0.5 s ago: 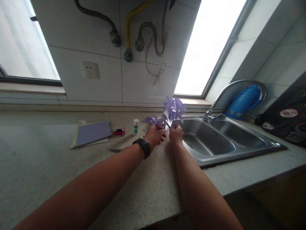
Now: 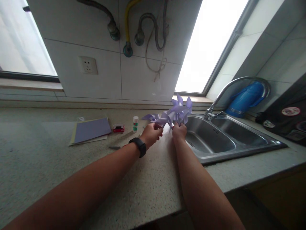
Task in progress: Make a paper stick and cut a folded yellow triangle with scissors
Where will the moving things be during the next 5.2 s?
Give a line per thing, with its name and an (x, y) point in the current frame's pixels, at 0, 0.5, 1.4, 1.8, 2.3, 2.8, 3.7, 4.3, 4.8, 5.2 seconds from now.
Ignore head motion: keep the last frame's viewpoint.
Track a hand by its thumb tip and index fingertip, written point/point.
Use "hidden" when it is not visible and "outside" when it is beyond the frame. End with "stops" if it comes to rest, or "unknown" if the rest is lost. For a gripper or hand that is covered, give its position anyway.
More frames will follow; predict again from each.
bunch of purple paper pinwheels: (174, 114) (171, 111) (158, 115) (158, 115) (159, 116) (157, 116) stops
purple square paper sheet: (92, 129) (92, 129) (92, 129) (92, 129) (92, 129) (92, 129) (87, 123) (84, 126) (93, 156) (88, 181)
red-handled scissors: (118, 148) (118, 148) (118, 148) (118, 148) (118, 148) (121, 148) (133, 142) (137, 140) stops
left hand: (165, 128)/(163, 128) (158, 123)/(156, 122) (163, 145)/(162, 147) (96, 160)/(100, 160) (73, 137)/(78, 138) (74, 134)/(76, 129) (65, 128)/(67, 126) (56, 124)/(62, 124) (69, 137)/(74, 138) (74, 155)/(81, 154)

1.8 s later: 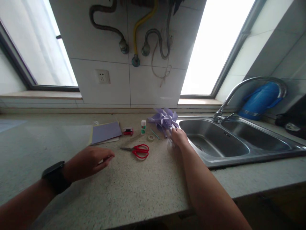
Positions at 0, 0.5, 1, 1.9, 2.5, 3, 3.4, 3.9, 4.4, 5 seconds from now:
purple square paper sheet: (106, 132) (106, 132) (106, 132) (101, 127) (99, 129) (107, 156) (103, 177) (116, 189) (115, 192) (110, 187)
red-handled scissors: (137, 151) (137, 151) (136, 148) (144, 144) (147, 142) (147, 143) stops
left hand: (110, 159)/(113, 159) (91, 138)/(94, 140) (92, 136)/(92, 132) (85, 131)/(86, 129) (79, 127)/(83, 127) (88, 139)/(92, 139) (93, 154)/(98, 154) (95, 188)/(105, 178) outside/(102, 225) (93, 228)/(99, 218)
right hand: (169, 131)/(171, 129) (180, 126)/(181, 127) (141, 149)/(139, 144) (147, 147)/(147, 143) (148, 145)/(150, 141) (148, 145)/(149, 140) (128, 168)/(125, 159) outside/(111, 223) outside outside/(111, 226)

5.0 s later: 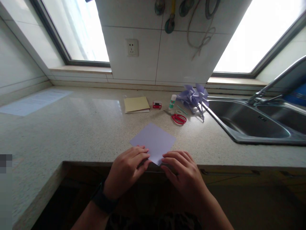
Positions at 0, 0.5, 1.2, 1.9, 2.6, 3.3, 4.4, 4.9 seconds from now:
left hand: (148, 162)/(151, 157) (147, 161)/(151, 156) (150, 167)/(157, 159) (151, 165)/(156, 161) (151, 164)/(154, 158) (149, 164)/(154, 158) (148, 165)/(154, 160) (148, 165)/(154, 160)
right hand: (164, 166)/(162, 163) (161, 169)/(160, 169) (160, 161)/(159, 161) (162, 168)/(158, 168) (162, 169)/(156, 160) (160, 166)/(157, 165) (161, 172)/(156, 163) (158, 169)/(155, 159)

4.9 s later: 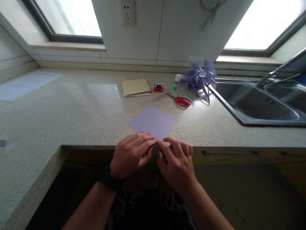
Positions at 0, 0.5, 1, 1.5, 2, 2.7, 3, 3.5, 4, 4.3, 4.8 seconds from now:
right hand: (161, 151)/(158, 142) (161, 149)/(158, 147) (160, 147)/(158, 146) (160, 147)/(157, 144) (160, 146)/(158, 146) (160, 149)/(156, 139) (158, 148)/(156, 134) (161, 149)/(157, 139) (161, 145)/(158, 145) (161, 146)/(159, 147) (160, 147)/(159, 149)

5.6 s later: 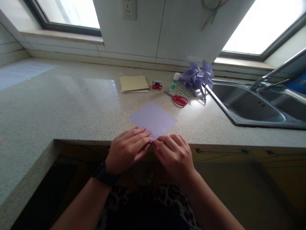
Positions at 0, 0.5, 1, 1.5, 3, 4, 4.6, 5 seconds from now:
right hand: (156, 145)/(153, 144) (155, 146)/(153, 146) (156, 145)/(157, 150) (156, 145)/(154, 147) (156, 147)/(152, 144) (155, 146)/(153, 146) (154, 145)/(151, 140) (154, 146)/(150, 136)

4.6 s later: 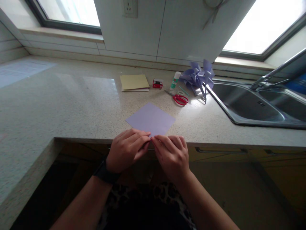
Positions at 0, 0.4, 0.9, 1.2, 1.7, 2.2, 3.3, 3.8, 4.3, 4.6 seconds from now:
left hand: (147, 144)/(151, 141) (147, 143)/(151, 138) (147, 143)/(152, 136) (147, 143)/(152, 136) (147, 143)/(151, 138) (147, 143)/(151, 139) (147, 143)/(151, 139) (147, 143)/(151, 139) (147, 143)/(152, 136) (148, 143)/(151, 133)
right hand: (155, 144)/(152, 139) (155, 145)/(151, 135) (154, 146)/(153, 132) (155, 148)/(153, 134) (155, 143)/(153, 141) (155, 142)/(153, 141) (155, 142)/(154, 143) (155, 142)/(153, 141) (155, 143)/(151, 136) (153, 143)/(152, 131)

